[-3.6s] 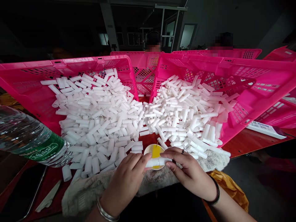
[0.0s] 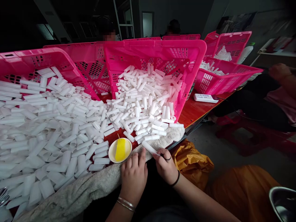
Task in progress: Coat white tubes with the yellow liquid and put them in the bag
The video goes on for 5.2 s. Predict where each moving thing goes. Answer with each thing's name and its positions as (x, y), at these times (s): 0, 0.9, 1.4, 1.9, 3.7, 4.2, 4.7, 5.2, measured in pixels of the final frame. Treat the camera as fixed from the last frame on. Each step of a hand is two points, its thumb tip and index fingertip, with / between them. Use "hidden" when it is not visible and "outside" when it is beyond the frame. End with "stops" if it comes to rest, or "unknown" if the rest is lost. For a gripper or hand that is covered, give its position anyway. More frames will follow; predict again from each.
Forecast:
orange bag: (192, 163) (187, 163) (203, 166) (228, 172) hidden hidden hidden (188, 162)
right hand: (156, 160)/(152, 156) (191, 155)/(191, 156) unknown

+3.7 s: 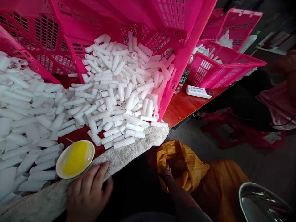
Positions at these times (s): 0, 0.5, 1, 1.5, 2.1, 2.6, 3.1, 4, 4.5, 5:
orange bag: hidden hidden hidden (170, 159) (152, 178) stops
white plastic tube: hidden hidden hidden hidden (128, 123) (122, 154) (111, 163) (71, 163) (75, 164) (76, 162)
translucent tube cap: hidden hidden hidden hidden hidden hidden outside (48, 183) stops
left hand: (109, 172)/(107, 164) (108, 173)/(106, 164) (110, 171)/(107, 164) (109, 173)/(107, 163) outside (16, 167)/(23, 160) outside/(3, 211) (66, 194)/(53, 178) (66, 193)/(52, 179) (64, 194)/(48, 181)

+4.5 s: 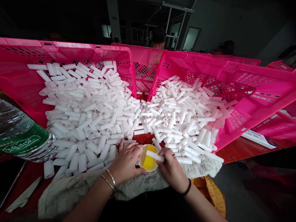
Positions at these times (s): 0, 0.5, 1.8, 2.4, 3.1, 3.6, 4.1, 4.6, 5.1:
white plastic tube: (155, 156) (155, 155) (228, 201) hidden hidden hidden hidden hidden hidden
translucent tube cap: (137, 160) (138, 160) (217, 201) hidden hidden hidden hidden hidden hidden
white plastic tube: hidden hidden (214, 155) (212, 157) (157, 151) (156, 155) (154, 157) (158, 157) (164, 176)
translucent tube cap: hidden hidden hidden (127, 153) (142, 151) (142, 153) (142, 153) (135, 149) (153, 178)
left hand: (146, 174)/(140, 159) (146, 174)/(139, 160) (133, 165)/(135, 160) (129, 157)/(130, 152) (148, 174)/(146, 149) (148, 176)/(146, 150) (147, 178)/(145, 154) (139, 157)/(141, 150) (157, 182)/(154, 185)
right hand: (160, 160)/(157, 155) (160, 160)/(157, 155) (229, 189)/(234, 202) (211, 159)/(212, 155) (160, 158)/(158, 150) (161, 160)/(157, 155) (159, 162)/(156, 160) (163, 162)/(162, 157) (166, 168)/(166, 176)

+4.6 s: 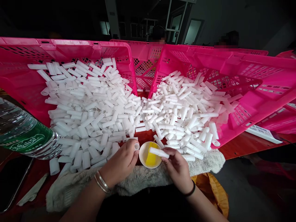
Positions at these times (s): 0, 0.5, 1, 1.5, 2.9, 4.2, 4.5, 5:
white plastic tube: (160, 153) (165, 171) (241, 202) hidden hidden hidden hidden hidden
translucent tube cap: (136, 146) (154, 174) (227, 201) hidden hidden hidden hidden hidden
white plastic tube: hidden hidden (186, 157) (169, 156) (158, 158) hidden hidden hidden
translucent tube cap: hidden hidden (127, 162) (130, 148) (144, 152) hidden hidden hidden
white plastic tube: hidden hidden hidden hidden hidden (198, 154) (199, 155) (157, 160)
translucent tube cap: hidden hidden hidden hidden hidden hidden (119, 139) (140, 155)
left hand: (140, 154)/(142, 146) (159, 177)/(156, 180) (129, 164)/(136, 160) (130, 154)/(132, 147) (151, 174)/(146, 148) (133, 153)/(126, 139) (123, 143)/(118, 133) (150, 172)/(142, 156)
right hand: (164, 158)/(163, 154) (167, 163)/(167, 172) (228, 185)/(224, 188) (174, 161)/(171, 151) (161, 163)/(160, 152) unknown

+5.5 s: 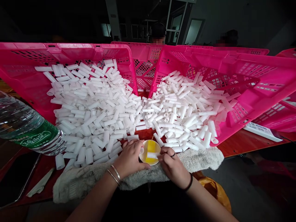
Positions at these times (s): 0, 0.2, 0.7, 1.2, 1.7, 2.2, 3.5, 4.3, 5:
white plastic tube: (154, 155) (154, 156) (160, 154) (164, 162) (174, 184) (231, 197) hidden hidden hidden
translucent tube cap: (141, 150) (141, 150) (140, 153) (149, 161) (161, 185) (209, 198) hidden hidden hidden
white plastic tube: hidden hidden hidden hidden hidden hidden (156, 148) (155, 157) (167, 184)
translucent tube cap: hidden hidden hidden hidden hidden hidden (131, 159) (132, 165) (157, 188)
left hand: (149, 170)/(145, 145) (149, 169)/(145, 146) (139, 156)/(143, 148) (144, 164)/(151, 154) (169, 186)/(163, 196) (147, 167)/(147, 156) (134, 160)/(135, 155) (129, 168)/(134, 159) (163, 187)/(164, 182)
right hand: (161, 160)/(157, 157) (161, 158)/(159, 150) (164, 158)/(163, 152) (166, 159)/(162, 160) (170, 166)/(175, 183) (222, 184)/(229, 198) (159, 152)/(155, 145) (163, 160)/(158, 158) (168, 170)/(170, 179)

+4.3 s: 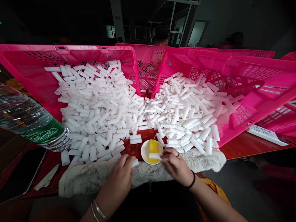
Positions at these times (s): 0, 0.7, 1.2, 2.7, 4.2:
white plastic tube: (156, 156) (169, 182) (233, 201) hidden hidden
translucent tube cap: (134, 163) (159, 185) (227, 197) hidden hidden
white plastic tube: hidden (215, 147) (216, 160) (156, 151) (154, 155)
translucent tube cap: (136, 141) (136, 141) (137, 140) (144, 151) (142, 150)
left hand: (131, 166)/(137, 158) (165, 185)/(165, 180) (134, 141)/(138, 139) (149, 169)/(146, 150) (149, 169)/(145, 150)
right hand: (165, 160)/(160, 157) (170, 168)/(172, 178) (225, 164)/(226, 166) (160, 156)/(156, 151) (159, 160)/(156, 152)

